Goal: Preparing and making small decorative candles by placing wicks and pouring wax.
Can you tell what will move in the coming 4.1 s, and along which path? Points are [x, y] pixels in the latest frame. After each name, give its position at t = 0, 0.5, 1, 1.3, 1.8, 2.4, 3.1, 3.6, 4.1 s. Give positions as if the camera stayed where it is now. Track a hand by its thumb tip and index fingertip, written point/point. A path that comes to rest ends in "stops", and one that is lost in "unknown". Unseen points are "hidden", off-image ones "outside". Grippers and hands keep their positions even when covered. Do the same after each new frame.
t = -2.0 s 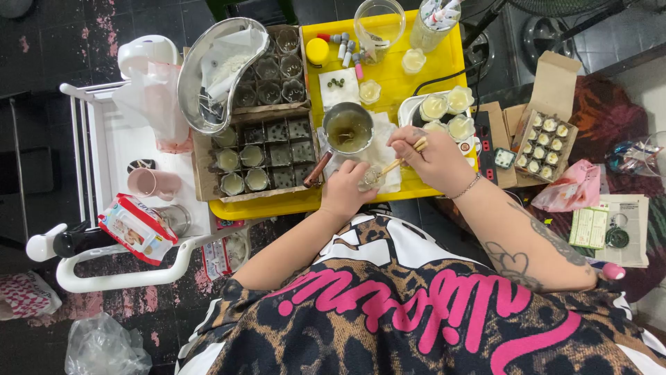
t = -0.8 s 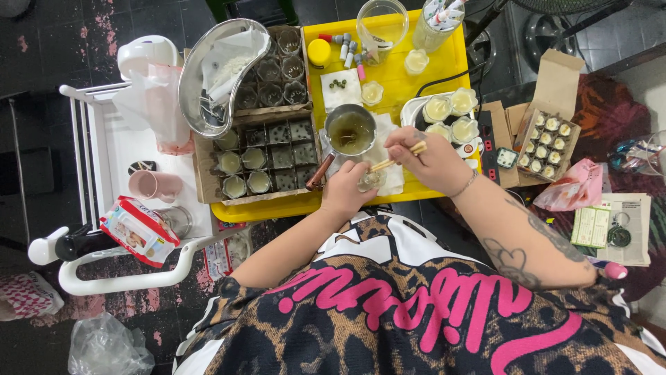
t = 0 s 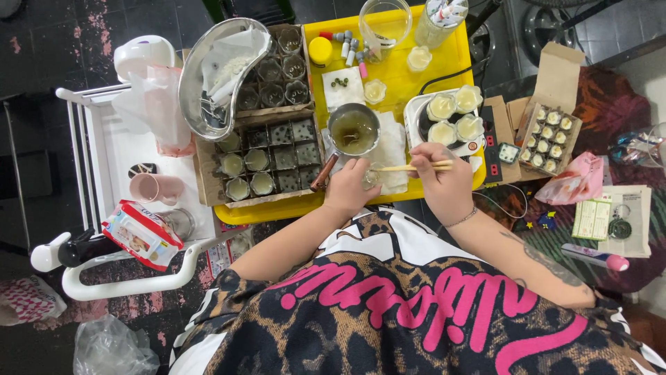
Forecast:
pair of wooden chopsticks: [412, 168] [414, 173] [412, 185] [421, 170] [429, 163] [404, 151] [383, 139] [397, 146] [391, 147]
small flower-shaped glass candle cup: [369, 179] [373, 180] [372, 180] [375, 181] [359, 178] [337, 148] hidden hidden hidden
left hand: [379, 187]/[369, 165] [379, 189]/[370, 169] [381, 188]/[371, 165] [383, 189]/[373, 167] [369, 184]/[356, 166] [332, 161]/[326, 138] [322, 140]/[324, 124] [339, 128]/[338, 125] [335, 127]/[334, 121]
right hand: [416, 156]/[414, 155] [415, 163]/[415, 159] [408, 186]/[412, 178] [432, 164]/[431, 155] [455, 155]/[451, 144] [430, 148]/[423, 141] [398, 126]/[390, 123] [414, 136]/[406, 130] [404, 137]/[399, 129]

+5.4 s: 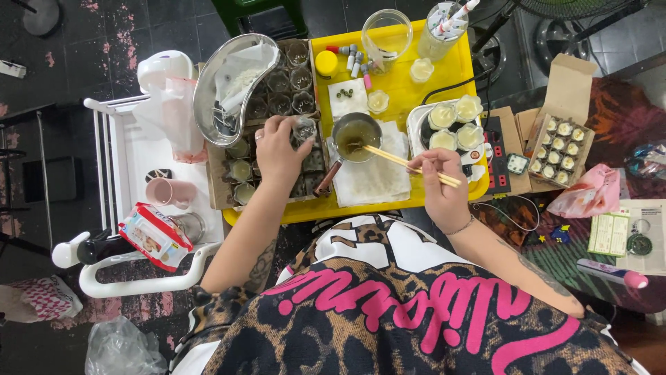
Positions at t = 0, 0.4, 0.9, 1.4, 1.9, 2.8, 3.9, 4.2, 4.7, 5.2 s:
pair of wooden chopsticks: [412, 166] [410, 171] [404, 166] [410, 170] [405, 164] [401, 175] [536, 183] [587, 149] [592, 152] [586, 153]
small flower-shaped glass candle cup: [304, 130] [309, 140] [319, 137] stops
small flower-shaped glass candle cup: [469, 136] [469, 136] [469, 136] [469, 136] [469, 136] [469, 136] [469, 136] [469, 136] [469, 136] [469, 153]
left hand: [309, 142]/[294, 122] [314, 155]/[301, 131] [307, 157]/[295, 142] [307, 147]/[289, 136] [304, 156]/[291, 145] [331, 168]/[325, 156] [399, 178]/[398, 164] [477, 176]/[473, 149] [482, 166]/[461, 144] [484, 170]/[461, 149]
right hand: [426, 164]/[426, 157] [426, 171]/[425, 165] [418, 166]/[410, 163] [425, 165]/[418, 161] [420, 162]/[407, 163] [406, 190]/[401, 181] [578, 208]/[555, 191] [661, 172]/[622, 160] [664, 169]/[628, 159] [658, 169]/[622, 160]

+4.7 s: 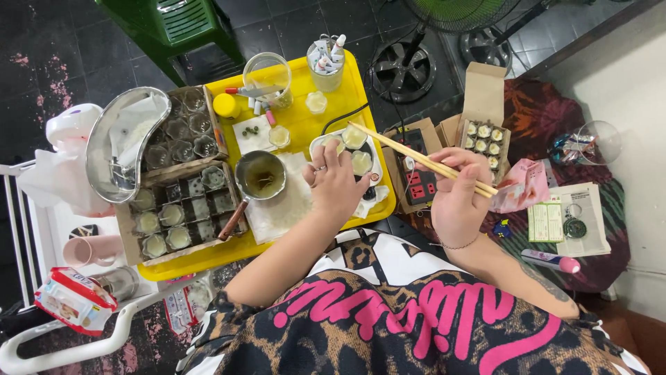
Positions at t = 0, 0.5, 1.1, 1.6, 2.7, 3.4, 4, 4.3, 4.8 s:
pair of wooden chopsticks: [424, 159] [419, 161] [414, 179] [346, 202] [304, 207] [310, 206] [307, 204] [310, 206] [312, 208]
small flower-shaped glass candle cup: [361, 162] [360, 167] [304, 207] [267, 203] [294, 203] [281, 207] [276, 203] stops
left hand: [368, 178]/[344, 161] [371, 182]/[346, 165] [312, 219]/[298, 197] [274, 220]/[260, 196] [297, 213]/[286, 193] [296, 216]/[280, 191] [193, 198]/[229, 184] [255, 204]/[237, 182] [257, 178]/[240, 154]
right hand: [474, 168]/[452, 162] [470, 169]/[449, 163] [476, 190]/[450, 184] [393, 206]/[376, 196] [300, 206]/[298, 201] [311, 197]/[308, 194] [312, 193]/[309, 192] [313, 197]/[309, 195] [315, 200]/[311, 199]

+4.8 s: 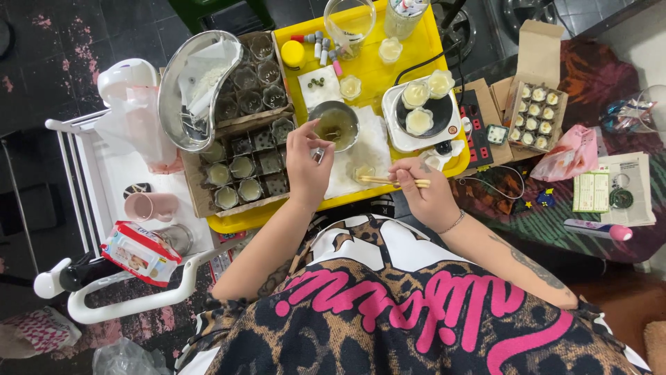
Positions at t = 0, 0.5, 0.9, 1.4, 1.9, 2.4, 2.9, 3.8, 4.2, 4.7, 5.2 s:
left hand: [331, 148]/[318, 123] [330, 154]/[332, 149] [340, 174]/[331, 143] [339, 191]/[326, 154] [342, 187]/[325, 146] [345, 175]/[329, 139] [346, 194]/[330, 155] [318, 131]/[301, 79] [311, 132]/[295, 77] [317, 115]/[301, 72] [287, 187]/[339, 126]
right hand: [400, 173]/[393, 172] [399, 173]/[393, 172] [400, 174]/[393, 172] [400, 171]/[394, 170] [401, 172]/[394, 172] [401, 171]/[394, 173] [401, 172]/[395, 172] [407, 172]/[399, 172] [408, 172]/[400, 174] [408, 172]/[401, 172] [412, 167]/[403, 169]

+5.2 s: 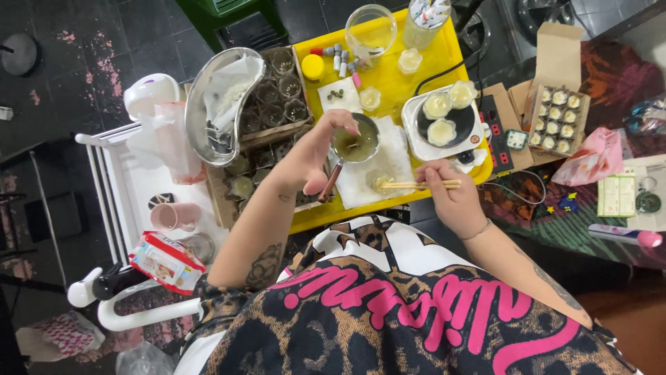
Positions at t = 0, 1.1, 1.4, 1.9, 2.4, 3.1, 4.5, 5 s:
pair of wooden chopsticks: [420, 184] [446, 177] [446, 175] [442, 176] [441, 179] [440, 169] [434, 174] [436, 167]
small flower-shaped glass candle cup: [383, 183] [404, 185] stops
left hand: [307, 195]/[355, 133] [414, 191]/[392, 173] [415, 192]/[397, 177] [414, 192]/[398, 177] stops
right hand: [429, 172]/[419, 174] [442, 173]/[437, 169] [441, 169]/[439, 167] [438, 172]/[434, 169] [435, 176]/[430, 167] [432, 161]/[428, 160] [425, 171]/[419, 163] [426, 163]/[422, 155]

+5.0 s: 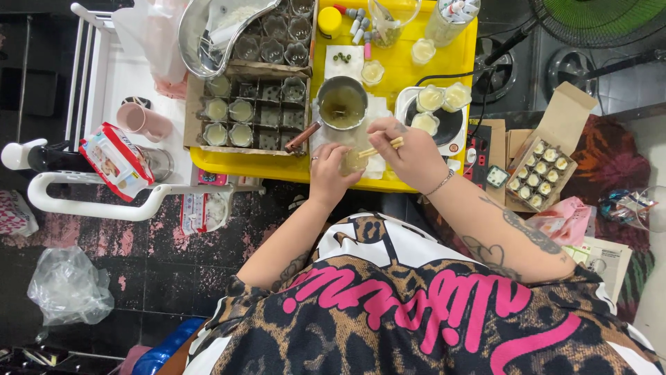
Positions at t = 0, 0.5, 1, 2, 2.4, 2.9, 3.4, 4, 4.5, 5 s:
pair of wooden chopsticks: [380, 148] [394, 147] [365, 107] [355, 98] [358, 100] [355, 99] [352, 92] [354, 94] [332, 99] [333, 87]
small flower-shaped glass candle cup: [355, 160] [341, 157] [306, 116] hidden hidden [297, 92] [289, 89] [285, 87] [286, 90] hidden
left hand: [360, 171]/[348, 150] [350, 167]/[332, 151] [316, 129]/[302, 104] [292, 101]/[289, 81] [301, 109]/[288, 78] [284, 105]/[295, 73] [281, 96]/[289, 71] [281, 90]/[286, 67] [280, 84]/[288, 70] [283, 90]/[289, 64]
right hand: [372, 139]/[372, 131] [403, 133]/[396, 126] [384, 90]/[380, 86] [376, 89]/[376, 85] [378, 91]/[379, 86] [384, 92]/[377, 88] [389, 81]/[378, 83] [388, 81]/[380, 83] [343, 95]/[345, 89] [342, 80]/[344, 70]

